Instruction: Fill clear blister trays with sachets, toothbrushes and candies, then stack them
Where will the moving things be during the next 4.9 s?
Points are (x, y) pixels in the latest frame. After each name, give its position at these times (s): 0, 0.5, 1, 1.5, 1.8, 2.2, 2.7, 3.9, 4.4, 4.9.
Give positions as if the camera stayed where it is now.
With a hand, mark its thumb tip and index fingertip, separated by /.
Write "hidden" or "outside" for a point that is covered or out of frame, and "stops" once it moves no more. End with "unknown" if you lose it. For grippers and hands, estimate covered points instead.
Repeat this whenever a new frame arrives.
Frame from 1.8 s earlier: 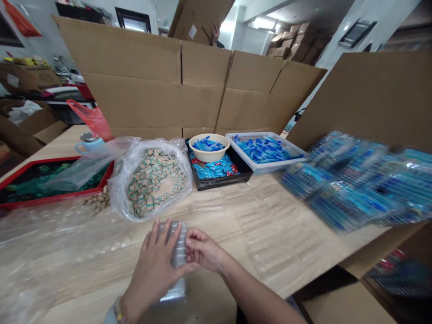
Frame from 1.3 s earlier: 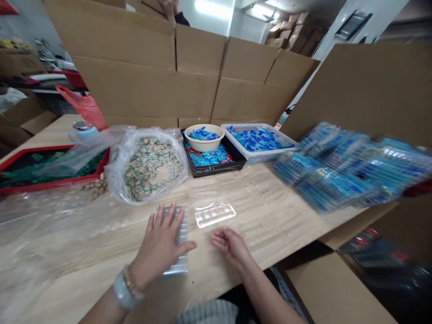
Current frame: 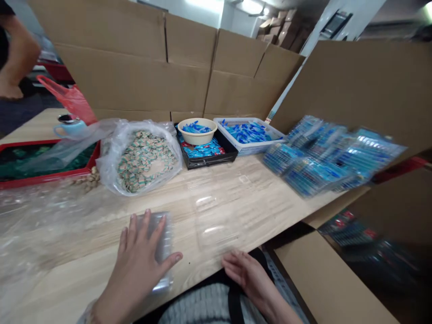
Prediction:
stack of clear blister trays: (157, 251) (157, 251) (149, 255) (122, 288) outside hidden outside stops
clear blister tray: hidden (116, 249) (120, 271) (185, 239) (168, 243) (153, 234) (152, 224) stops
blue sachet: hidden hidden hidden hidden hidden hidden hidden (195, 150) (158, 194) (154, 226)
blue sachet: hidden hidden hidden hidden hidden hidden hidden (208, 140) (203, 152) (182, 183)
blue sachet: hidden hidden hidden hidden hidden hidden hidden hidden (149, 195) (143, 236)
red sachet: hidden hidden hidden hidden hidden hidden hidden hidden (220, 162) (208, 187)
left hand: (175, 252)/(163, 219) (172, 259)/(157, 219) (166, 253)/(152, 222) (136, 270)/(109, 243) outside outside (60, 190)/(54, 176) (202, 144)/(201, 143) (159, 182)/(157, 186) (151, 218)/(152, 219)
right hand: (236, 254)/(238, 261) (159, 235)/(165, 238) (158, 237)/(163, 241) (189, 220)/(193, 223) (186, 209)/(187, 207) (171, 252)/(157, 237) (200, 174)/(200, 181) (212, 143)/(211, 144) (213, 156)/(215, 159) (194, 188)/(198, 189)

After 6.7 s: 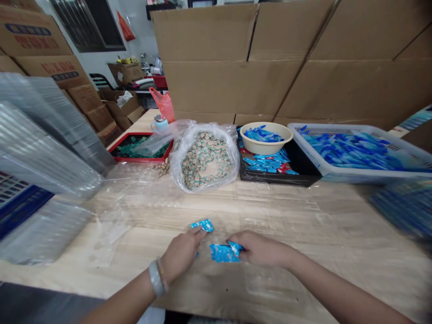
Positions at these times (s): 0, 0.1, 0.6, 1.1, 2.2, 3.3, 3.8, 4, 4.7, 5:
blue sachet: (202, 226) (205, 226) (197, 211) stops
blue sachet: (224, 253) (220, 255) (257, 186) (248, 184) stops
blue sachet: (193, 260) (193, 260) (224, 220) (261, 214) (257, 213) stops
blue sachet: hidden hidden (270, 192) (275, 204) (267, 254) stops
red sachet: hidden hidden (288, 200) hidden (295, 190) (284, 188) stops
blue sachet: hidden hidden hidden (287, 198) (358, 220) (300, 219) stops
blue sachet: hidden hidden hidden hidden hidden hidden hidden (297, 155) (339, 272) (319, 266)
blue sachet: hidden hidden hidden hidden hidden hidden hidden hidden (284, 149) (314, 173)
red sachet: hidden hidden hidden hidden hidden hidden hidden hidden (265, 155) (285, 185)
left hand: (195, 246)/(208, 238) (196, 242)/(210, 239) (230, 211)/(232, 210) (263, 211)/(268, 213) (303, 189)/(301, 193) (276, 169)/(271, 158) (262, 152)/(263, 146) unknown
right hand: (241, 257)/(237, 259) (236, 260)/(234, 260) (269, 190)/(269, 190) (286, 200)/(285, 200) (372, 207)/(356, 209) (297, 167)/(291, 166) (281, 155)/(278, 154) (310, 152)/(305, 152) (356, 270)/(347, 268) (401, 257)/(389, 256)

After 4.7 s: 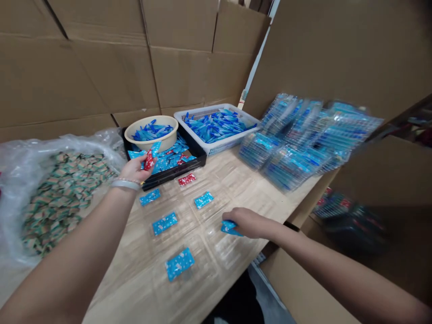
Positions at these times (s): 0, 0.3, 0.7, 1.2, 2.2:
blue sachet: (232, 228) (221, 233) stops
blue sachet: (155, 150) (173, 171) (223, 201) (240, 170) (229, 169)
red sachet: (149, 161) (165, 189) (216, 220) (223, 179) (213, 156)
left hand: (148, 156)/(148, 152) (169, 182)/(171, 179) (219, 209)/(219, 209) (224, 172)/(223, 170) (212, 173)/(215, 163)
right hand: (230, 228)/(227, 230) (243, 202)/(241, 202) (253, 212)/(251, 199) (243, 173)/(242, 169) (236, 159)/(238, 158)

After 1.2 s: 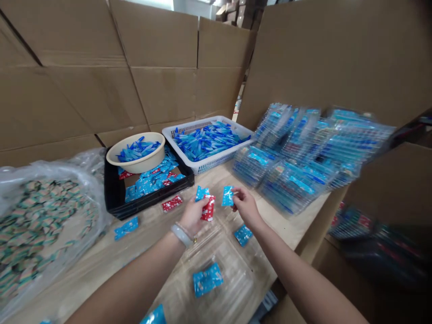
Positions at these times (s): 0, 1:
blue sachet: (228, 196) (214, 197)
red sachet: (208, 208) (196, 180)
left hand: (209, 199)/(208, 196) (193, 201)/(199, 188)
right hand: (233, 198)/(232, 193) (228, 178)/(231, 177)

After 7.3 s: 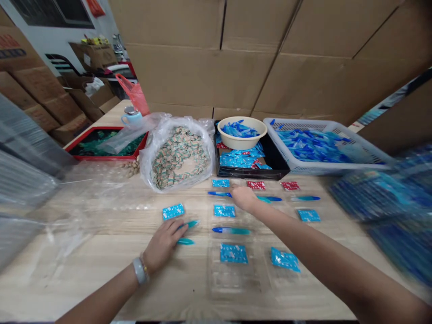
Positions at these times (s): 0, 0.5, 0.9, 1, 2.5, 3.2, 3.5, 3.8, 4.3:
blue-teal toothbrush: (184, 241) (246, 285) (250, 282) (248, 285) hidden (252, 282) hidden hidden hidden
blue-teal toothbrush: hidden (290, 223) outside outside (281, 230) stops
blue-teal toothbrush: hidden (285, 226) (332, 318) (328, 322) (290, 254) (298, 276) (298, 284) stops
blue-teal toothbrush: hidden (296, 222) outside outside hidden (389, 291) (380, 286) (379, 273) (379, 273)
left hand: (176, 237)/(190, 227) (235, 293)/(248, 278) (245, 304)/(250, 269) (241, 300)/(246, 266) (317, 272)/(317, 268) (327, 307)/(330, 283) (339, 203)/(345, 192) (315, 152)/(309, 151) (367, 205)/(365, 202)

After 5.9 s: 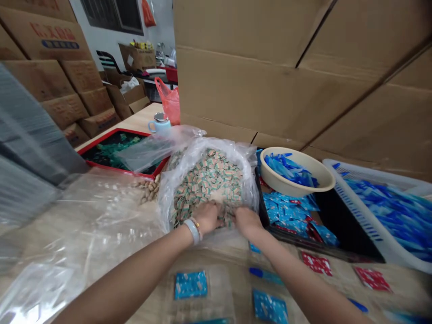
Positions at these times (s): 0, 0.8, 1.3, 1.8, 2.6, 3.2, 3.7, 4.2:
handful of wrapped candies: (221, 216) (221, 216) (219, 206) (223, 207) (222, 216) (223, 209) (227, 211) (225, 206)
left hand: (220, 221)/(219, 211) (209, 188)/(209, 190) (216, 214)/(214, 203) (218, 215)/(220, 207) (216, 219)/(221, 215) (215, 208)/(220, 207) (224, 217)/(226, 212) (218, 208)/(221, 205)

